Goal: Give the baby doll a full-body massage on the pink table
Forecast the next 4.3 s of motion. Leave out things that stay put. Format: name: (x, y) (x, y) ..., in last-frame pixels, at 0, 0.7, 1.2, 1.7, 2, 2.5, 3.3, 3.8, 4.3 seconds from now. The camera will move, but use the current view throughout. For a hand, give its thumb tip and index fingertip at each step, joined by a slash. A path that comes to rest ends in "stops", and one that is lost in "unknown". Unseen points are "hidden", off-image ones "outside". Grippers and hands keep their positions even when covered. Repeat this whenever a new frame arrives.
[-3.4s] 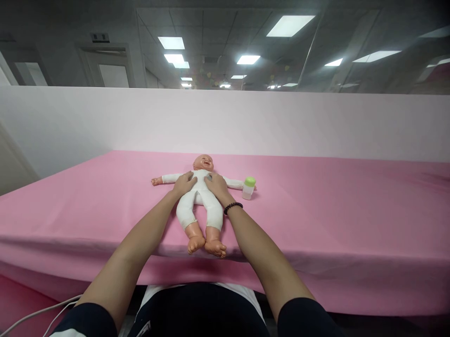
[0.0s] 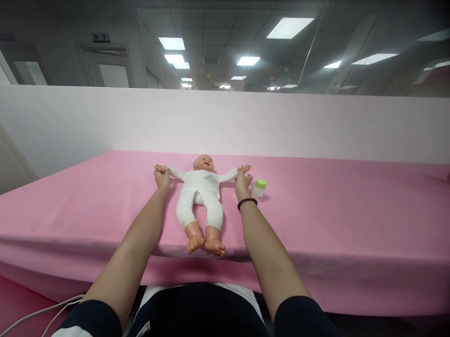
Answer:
right hand: (239, 170)/(246, 168) (209, 181)/(206, 176) (231, 169)/(235, 168) (233, 172)/(241, 167) (216, 179)/(209, 164) (221, 175)/(225, 157) (224, 172)/(228, 158) (214, 180)/(209, 171) (239, 174)/(248, 170)

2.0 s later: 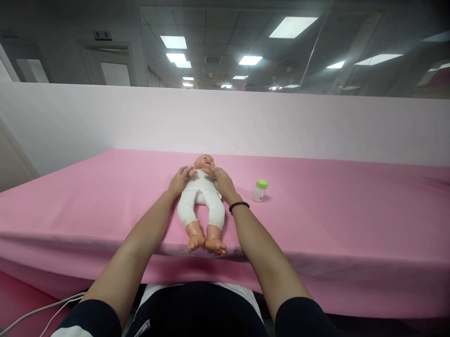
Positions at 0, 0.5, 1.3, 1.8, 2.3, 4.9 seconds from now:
left hand: (189, 178)/(192, 167) (181, 170)/(174, 162) (185, 169)/(179, 162) (193, 176)/(192, 168) unknown
right hand: (217, 179)/(210, 164) (222, 175)/(226, 157) (225, 172)/(229, 158) (215, 179)/(210, 170) (240, 174)/(249, 170) (249, 175)/(248, 176)

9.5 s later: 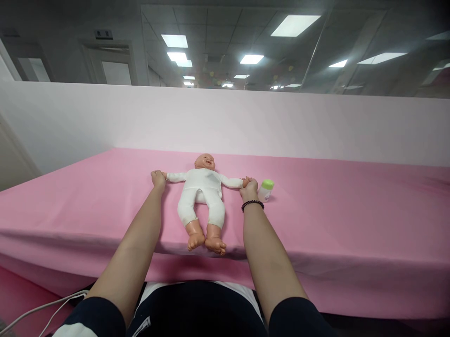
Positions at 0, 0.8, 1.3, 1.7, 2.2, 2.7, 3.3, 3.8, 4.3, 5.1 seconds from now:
left hand: (160, 167)/(159, 168) (160, 168)/(159, 170) (161, 168)/(160, 170) (161, 168)/(159, 170) (166, 171)/(155, 170) (169, 167)/(168, 165) (181, 174)/(179, 174) unknown
right hand: (247, 175)/(250, 179) (246, 178)/(249, 179) (246, 176)/(250, 179) (246, 178)/(249, 179) (243, 175)/(251, 174) (236, 171)/(241, 169) (227, 171)/(231, 165) (240, 169)/(240, 166) (232, 164)/(231, 162) (231, 164)/(232, 161)

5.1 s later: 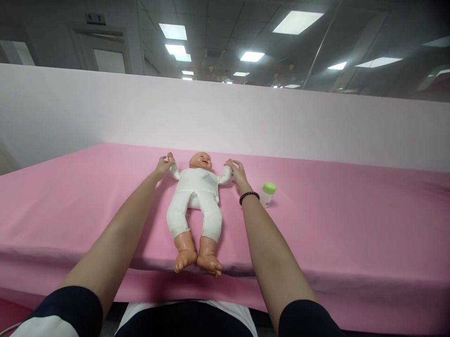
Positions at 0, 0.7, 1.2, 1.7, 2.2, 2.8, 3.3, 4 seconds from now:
left hand: (176, 161)/(173, 158) (168, 191)/(175, 186) (174, 188)/(179, 178) (176, 159)/(176, 159) (179, 162)/(174, 158) (166, 189)/(173, 191) (175, 167)/(173, 160) (181, 166)/(180, 164)
right hand: (228, 164)/(230, 161) (233, 197)/(226, 189) (228, 168)/(231, 165) (225, 160)/(224, 161) unknown

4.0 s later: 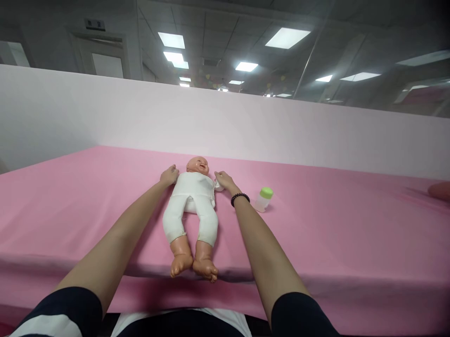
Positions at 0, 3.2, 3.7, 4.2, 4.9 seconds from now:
left hand: (178, 171)/(177, 168) (137, 144)/(139, 142) (188, 264)/(174, 246) (155, 244)/(145, 230) (184, 192)/(179, 189)
right hand: (215, 172)/(216, 174) (240, 183)/(242, 181) unknown

